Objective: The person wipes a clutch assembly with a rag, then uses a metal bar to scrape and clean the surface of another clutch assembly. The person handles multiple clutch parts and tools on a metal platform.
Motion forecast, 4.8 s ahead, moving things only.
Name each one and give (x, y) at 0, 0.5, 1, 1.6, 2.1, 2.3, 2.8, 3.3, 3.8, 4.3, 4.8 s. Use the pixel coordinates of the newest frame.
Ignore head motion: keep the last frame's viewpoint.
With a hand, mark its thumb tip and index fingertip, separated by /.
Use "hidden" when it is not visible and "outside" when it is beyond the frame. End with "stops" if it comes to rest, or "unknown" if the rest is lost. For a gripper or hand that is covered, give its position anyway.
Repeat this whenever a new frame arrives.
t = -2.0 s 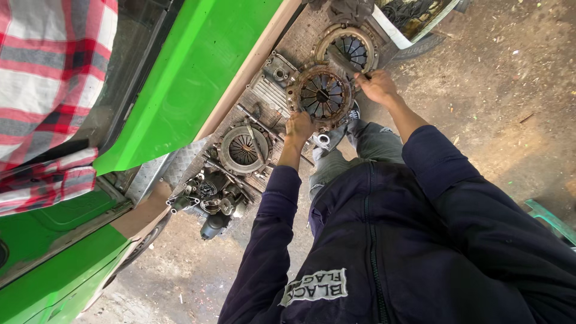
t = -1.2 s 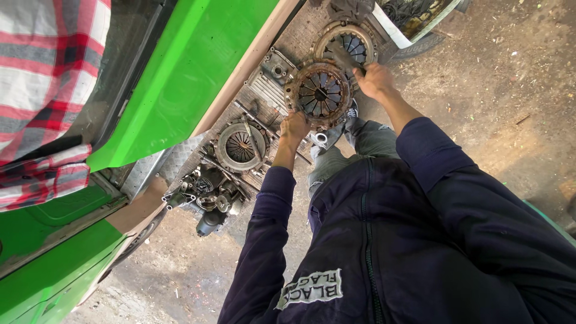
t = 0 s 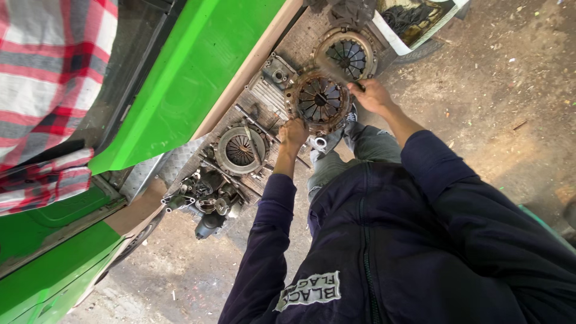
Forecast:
bar-shaped scraping brush: (339, 73) (342, 78) (337, 72) (321, 94) (331, 90) (328, 94) (334, 91) (334, 99) (329, 102) (334, 97) (327, 106)
left hand: (308, 124)/(303, 132) (308, 125)/(303, 130) (310, 125)/(304, 131) (310, 127)/(305, 131) (312, 128)/(303, 132) (310, 128)/(304, 124) (309, 132)/(306, 124) (302, 135)/(304, 128) (308, 135)/(300, 120) (312, 133)/(304, 115) (312, 130)/(303, 112)
right hand: (352, 86)/(356, 92) (353, 88)/(356, 89) (344, 85)/(348, 90) (340, 105)/(350, 105) (343, 114)/(352, 111) stops

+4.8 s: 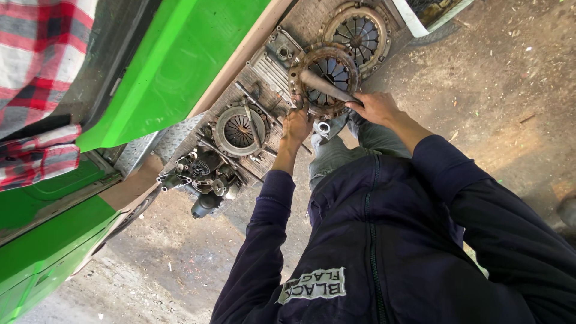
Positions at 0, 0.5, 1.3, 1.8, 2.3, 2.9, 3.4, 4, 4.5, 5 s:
bar-shaped scraping brush: (329, 89) (332, 89) (339, 71) (344, 67) (343, 70) (335, 80) (332, 89) (338, 96) (336, 112) (333, 113)
left hand: (313, 115)/(304, 95) (312, 118)/(304, 118) (312, 120)/(302, 102) (312, 118)/(300, 98) (311, 118)/(299, 98) (311, 117)/(303, 100) (312, 117)/(304, 104) (311, 118)/(304, 100) (309, 120)/(303, 117) (309, 122)/(304, 116)
right hand: (348, 103)/(357, 98) (351, 103)/(361, 97) (353, 95)/(363, 95) (356, 95)/(365, 100) (353, 94)/(364, 99) (352, 92)/(363, 98) (350, 102)/(362, 103) (354, 118)/(365, 115) (356, 130)/(364, 126) (355, 131)/(363, 125)

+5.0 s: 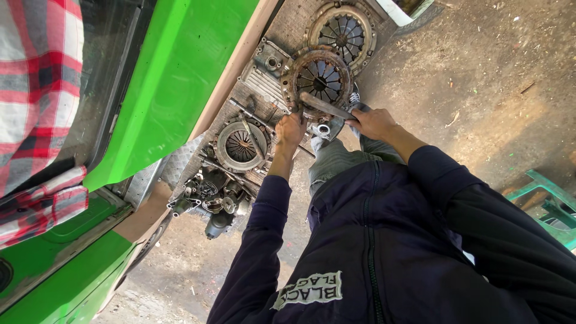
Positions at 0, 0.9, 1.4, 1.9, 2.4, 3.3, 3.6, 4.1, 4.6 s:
bar-shaped scraping brush: (328, 108) (322, 76) (329, 69) (322, 76) (319, 78) (327, 88) (332, 78) (329, 84) (327, 89)
right hand: (352, 121)/(360, 113) (341, 94)/(352, 93) (337, 96)/(348, 94) (334, 96)/(345, 94) (335, 96)/(348, 96) (344, 103)/(357, 104) (348, 99)/(361, 98) stops

